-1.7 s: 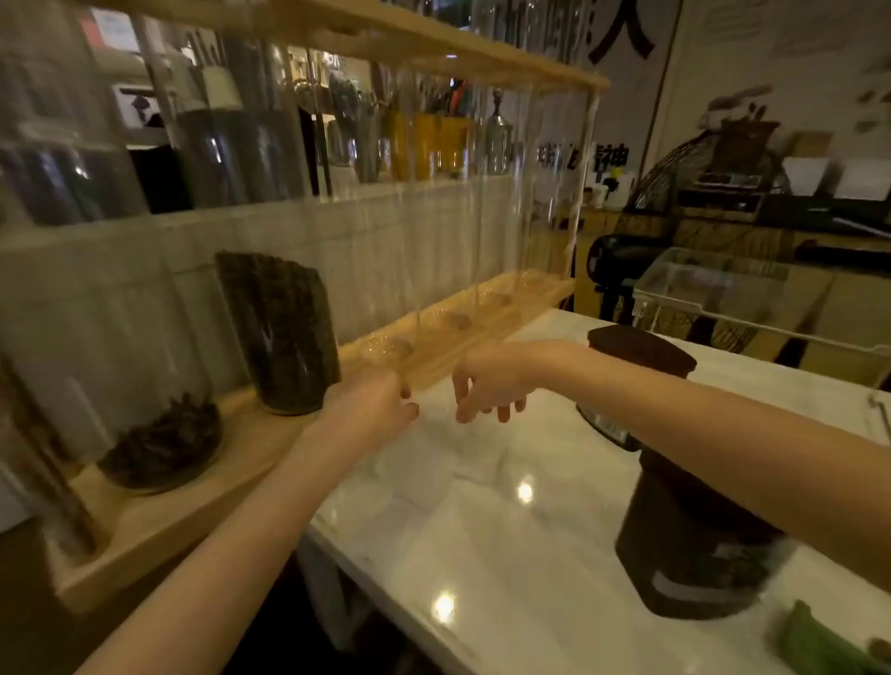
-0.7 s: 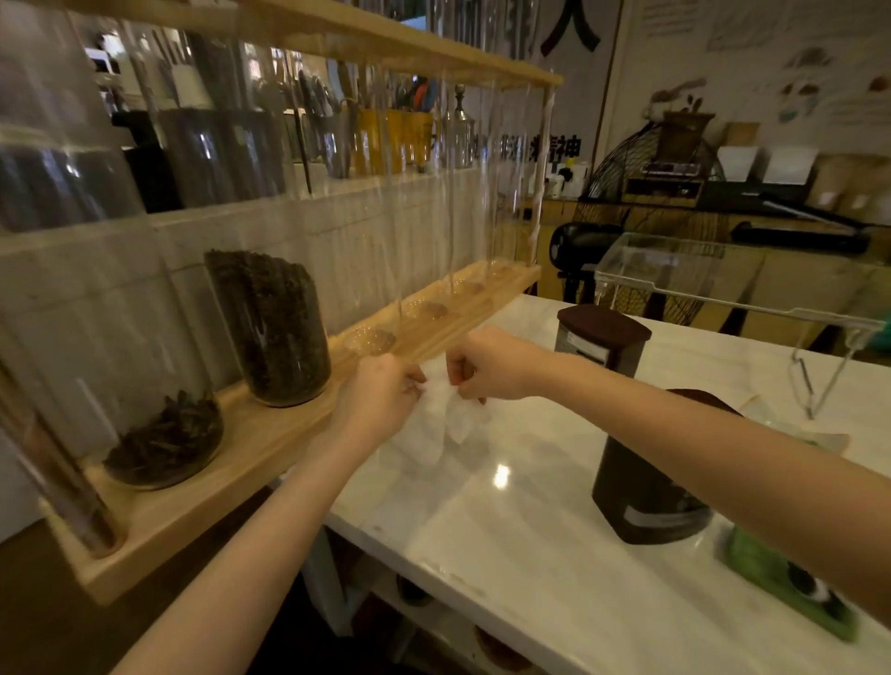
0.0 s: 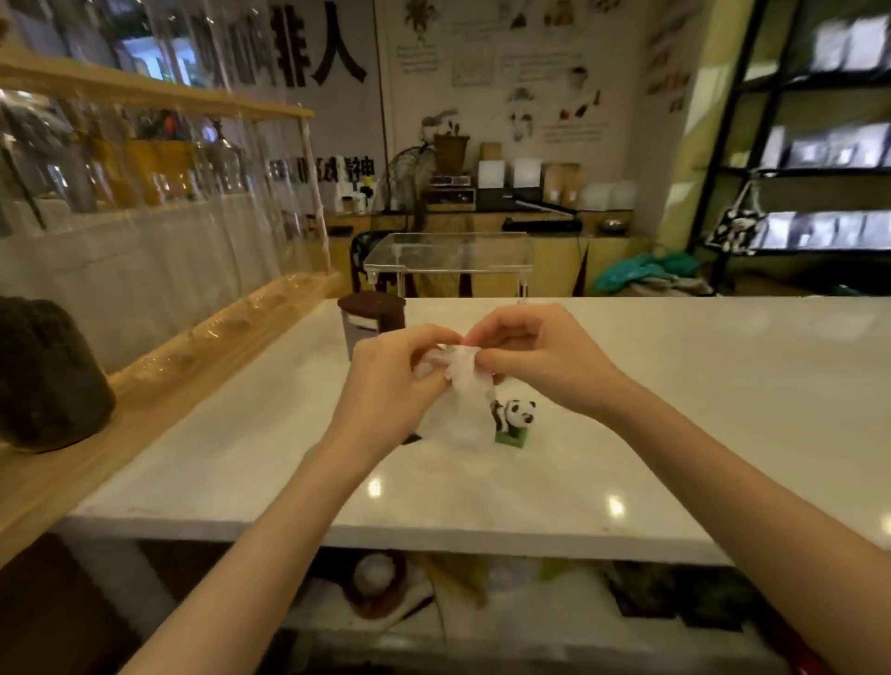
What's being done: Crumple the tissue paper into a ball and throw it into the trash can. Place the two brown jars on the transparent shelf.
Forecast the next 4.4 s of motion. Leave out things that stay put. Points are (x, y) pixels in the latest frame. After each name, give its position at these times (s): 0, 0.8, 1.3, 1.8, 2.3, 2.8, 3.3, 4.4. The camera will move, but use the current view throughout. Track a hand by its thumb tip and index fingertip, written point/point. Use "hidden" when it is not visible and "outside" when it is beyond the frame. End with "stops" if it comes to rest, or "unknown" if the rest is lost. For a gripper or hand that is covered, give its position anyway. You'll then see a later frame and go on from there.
white tissue paper: (458, 395) outside outside outside outside hidden hidden hidden
brown cocoa jar: (412, 391) (412, 391) (412, 391) (412, 391) (412, 391) (412, 391) (412, 391) (406, 340)
left hand: (466, 359)/(471, 331) outside outside outside outside (673, 511)/(648, 456) (421, 418)/(374, 350) (403, 381)/(388, 338)
right hand: (468, 355)/(456, 347) outside outside outside outside (697, 612)/(681, 578) (511, 392)/(504, 374) (444, 340)/(431, 320)

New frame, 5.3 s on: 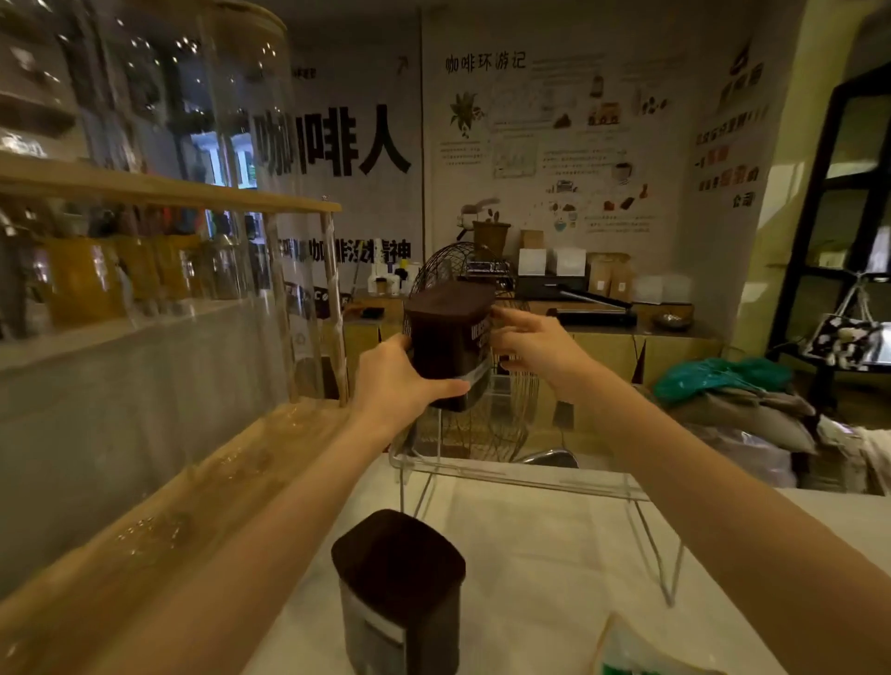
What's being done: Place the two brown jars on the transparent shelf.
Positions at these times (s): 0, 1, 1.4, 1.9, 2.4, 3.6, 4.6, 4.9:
brown cocoa jar: (451, 342) (448, 362) stops
brown cocoa jar: (401, 598) (401, 598) (401, 598) (397, 615) (405, 624) (528, 374) (512, 372) (511, 369)
left hand: (472, 384)/(429, 345) (473, 389)/(426, 364) (426, 394)/(413, 353) (371, 573)/(345, 486) (447, 649)/(383, 531) (529, 378)/(514, 337) (509, 365)/(495, 351) (506, 358)/(492, 350)
right hand: (492, 340)/(486, 306) (473, 385)/(476, 368) (463, 462)/(450, 440) (431, 650)/(421, 570) (428, 653)/(421, 588) (532, 394)/(536, 356) (523, 390)/(537, 370) (529, 394)/(537, 382)

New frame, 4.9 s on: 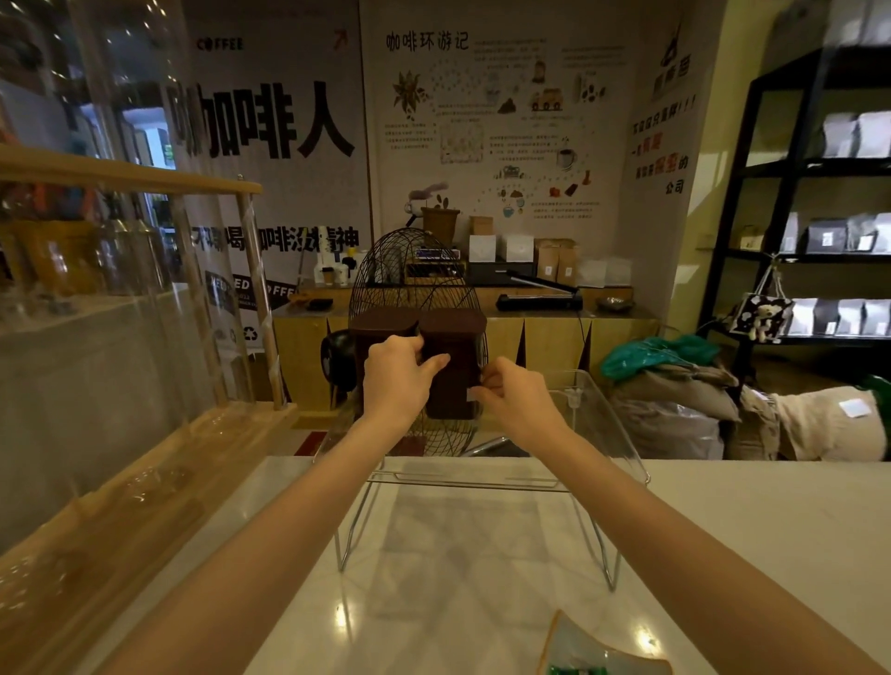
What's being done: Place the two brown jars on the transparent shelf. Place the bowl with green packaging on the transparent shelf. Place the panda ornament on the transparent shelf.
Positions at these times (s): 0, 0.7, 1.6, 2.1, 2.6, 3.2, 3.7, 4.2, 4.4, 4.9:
small bowl with green packets: (596, 655) (596, 655) (581, 662) (593, 593) (582, 376) (556, 385) stops
left hand: (445, 351)/(430, 343) (465, 369)/(432, 338) outside (580, 668)/(583, 658) (568, 379)/(565, 385) (547, 385)/(548, 399) (552, 385)/(549, 398) (537, 364)/(529, 361) (563, 405)/(552, 365) outside/(629, 616)
right hand: (471, 387)/(479, 374) (522, 503)/(509, 474) (650, 667)/(621, 641) (672, 583)/(640, 570) (637, 347)/(611, 340) (592, 358)/(579, 349) (587, 359)/(584, 351) (600, 397)/(603, 373) (631, 480)/(623, 430) outside

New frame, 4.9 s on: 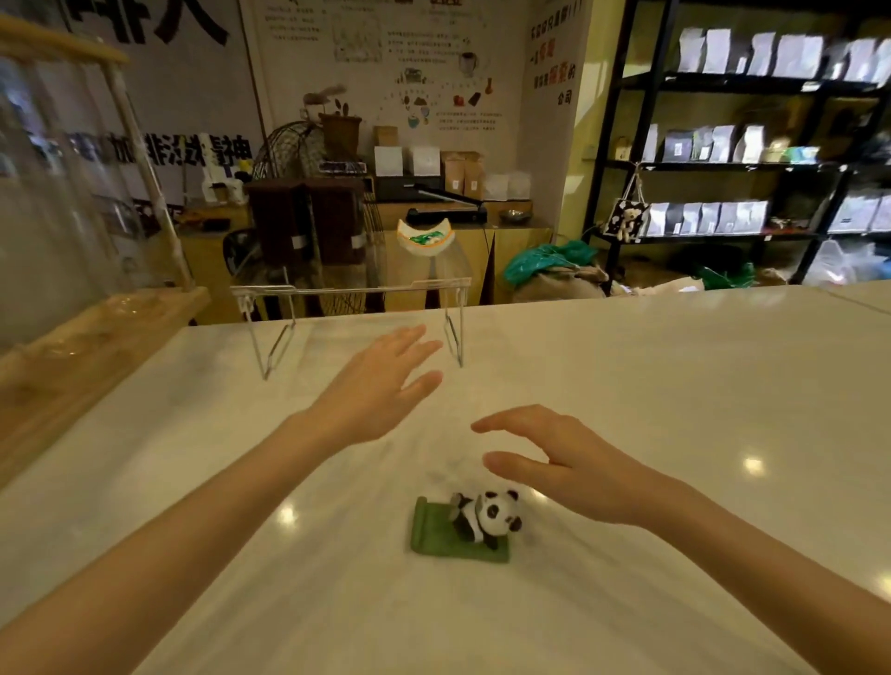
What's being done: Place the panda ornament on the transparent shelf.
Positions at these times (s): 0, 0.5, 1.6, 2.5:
panda ornament on green base: (469, 525) (469, 520) (437, 233) (437, 257)
left hand: (444, 369)/(442, 330) (432, 558)/(444, 512) (410, 246)/(413, 228) (416, 259)/(415, 252)
right hand: (478, 450)/(459, 419) (477, 519)/(465, 489) (444, 208)/(442, 198) (443, 234)/(450, 223)

